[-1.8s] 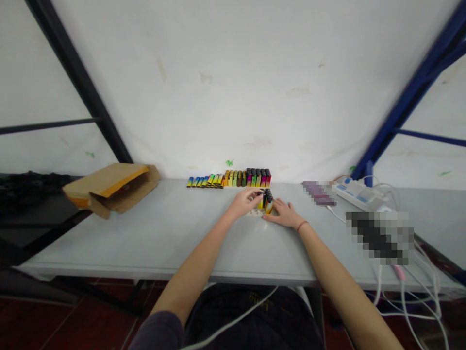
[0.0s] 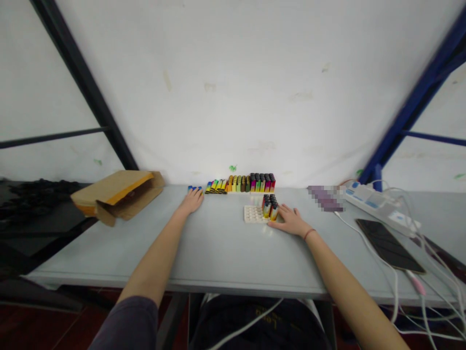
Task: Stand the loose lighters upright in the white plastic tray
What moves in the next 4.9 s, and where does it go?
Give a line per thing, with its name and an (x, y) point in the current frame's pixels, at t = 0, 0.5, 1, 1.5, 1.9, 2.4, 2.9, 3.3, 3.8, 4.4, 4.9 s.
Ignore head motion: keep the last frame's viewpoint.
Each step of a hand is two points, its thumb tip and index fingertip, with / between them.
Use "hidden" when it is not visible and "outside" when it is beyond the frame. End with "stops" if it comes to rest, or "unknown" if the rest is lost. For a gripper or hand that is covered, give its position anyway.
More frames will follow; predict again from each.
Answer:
blue-yellow lighter: (199, 190) (219, 208) (229, 207) (239, 200) (238, 205) (235, 205) (234, 204) (258, 208) (267, 212) stops
blue-yellow lighter: (194, 189) (214, 205) (216, 207) (217, 209) (217, 209) (217, 209) (217, 209) (217, 209) (217, 209) (217, 209) (223, 205)
blue-yellow lighter: (190, 189) (210, 203) (215, 205) stops
left hand: (203, 196)/(204, 190) (216, 218)/(221, 212) (228, 212)/(229, 212) (238, 189)/(239, 193) (235, 197)/(239, 208) (232, 197)/(237, 207) (229, 197)/(235, 205) (259, 206)/(260, 204) (268, 212)/(269, 206) (250, 205)/(250, 198) (235, 208)/(229, 206)

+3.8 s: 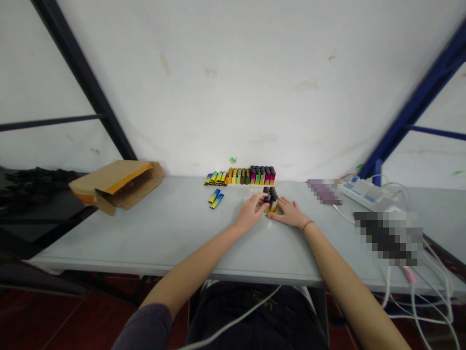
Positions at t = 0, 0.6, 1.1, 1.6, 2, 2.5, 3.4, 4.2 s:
blue-yellow lighter: (217, 200) (217, 200) (222, 197) (235, 202) (232, 200) (233, 198) (231, 197) (257, 192)
left hand: (267, 204)/(268, 198) (250, 197)/(249, 190) (235, 200)/(229, 198) (234, 188)/(238, 193) (228, 185)/(235, 196) (232, 192)/(234, 200) (228, 190)/(234, 198) (258, 189)/(260, 188)

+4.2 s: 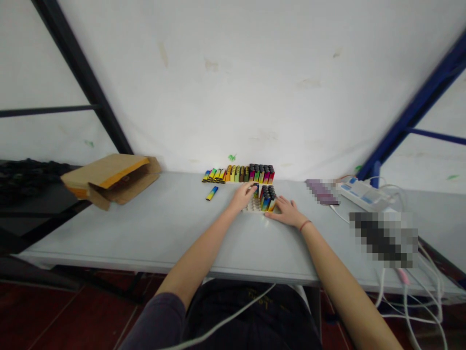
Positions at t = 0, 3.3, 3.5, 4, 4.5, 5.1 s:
blue-yellow lighter: (212, 193) (239, 184) (249, 187) (256, 193) stops
left hand: (256, 187)/(258, 186) (243, 181)/(245, 185) (254, 187)/(255, 185) (257, 193)/(259, 189) (255, 194)/(258, 189) (214, 176)/(216, 172)

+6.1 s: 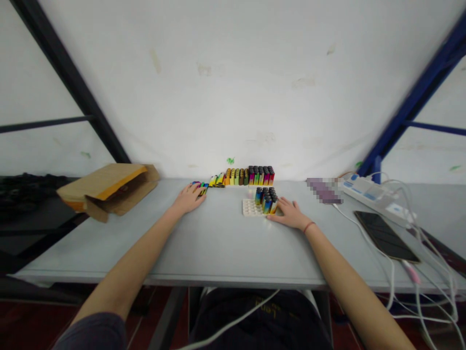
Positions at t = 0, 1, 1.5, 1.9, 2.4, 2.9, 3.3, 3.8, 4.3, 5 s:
gold-yellow lighter: hidden hidden hidden (203, 190) (236, 192) (238, 197) (235, 196) (233, 195) (232, 194) (258, 199)
blue-yellow lighter: (194, 185) (210, 193) stops
left hand: (205, 196)/(205, 187) (232, 200)/(230, 190) (212, 190)/(210, 187) (201, 191)/(201, 189) (236, 175)/(237, 181) (234, 178)/(240, 193) (232, 189)/(235, 199) (229, 190)/(234, 198) (228, 188)/(235, 196) (261, 198)/(261, 195)

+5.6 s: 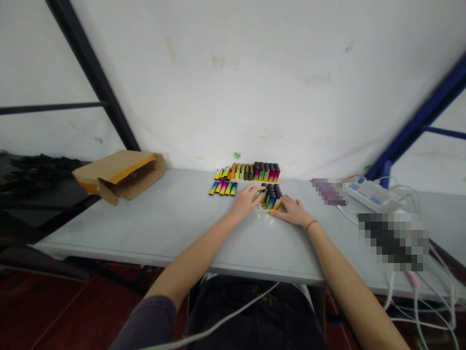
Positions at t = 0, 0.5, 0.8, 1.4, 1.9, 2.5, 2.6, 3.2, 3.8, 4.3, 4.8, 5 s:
blue-yellow lighter: (213, 188) (214, 187) (210, 177) (220, 179) (221, 181) (222, 181) (222, 182) (262, 197) (263, 200) stops
left hand: (262, 193)/(266, 190) (216, 184)/(212, 186) (210, 181)/(211, 179) (217, 171)/(225, 178) (218, 176)/(223, 183) (218, 176)/(223, 184) (218, 175)/(223, 184) (265, 196)/(266, 193) (249, 188)/(252, 185) (242, 194)/(240, 193) (235, 178)/(239, 183) (237, 176)/(243, 184)

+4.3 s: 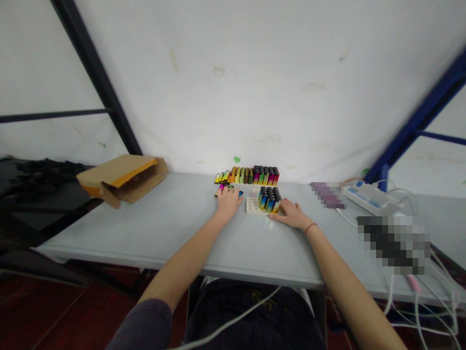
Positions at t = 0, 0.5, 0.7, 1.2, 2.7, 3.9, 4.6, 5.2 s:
blue-green-yellow lighter: (240, 194) (236, 193) (238, 194) (237, 193) (243, 196) (262, 202) stops
left hand: (241, 197)/(240, 196) (235, 181)/(238, 187) (237, 180)/(243, 187) (233, 181)/(239, 194) (243, 186)/(243, 191) (263, 201)/(263, 196) (237, 185)/(236, 191) (237, 193)/(233, 193)

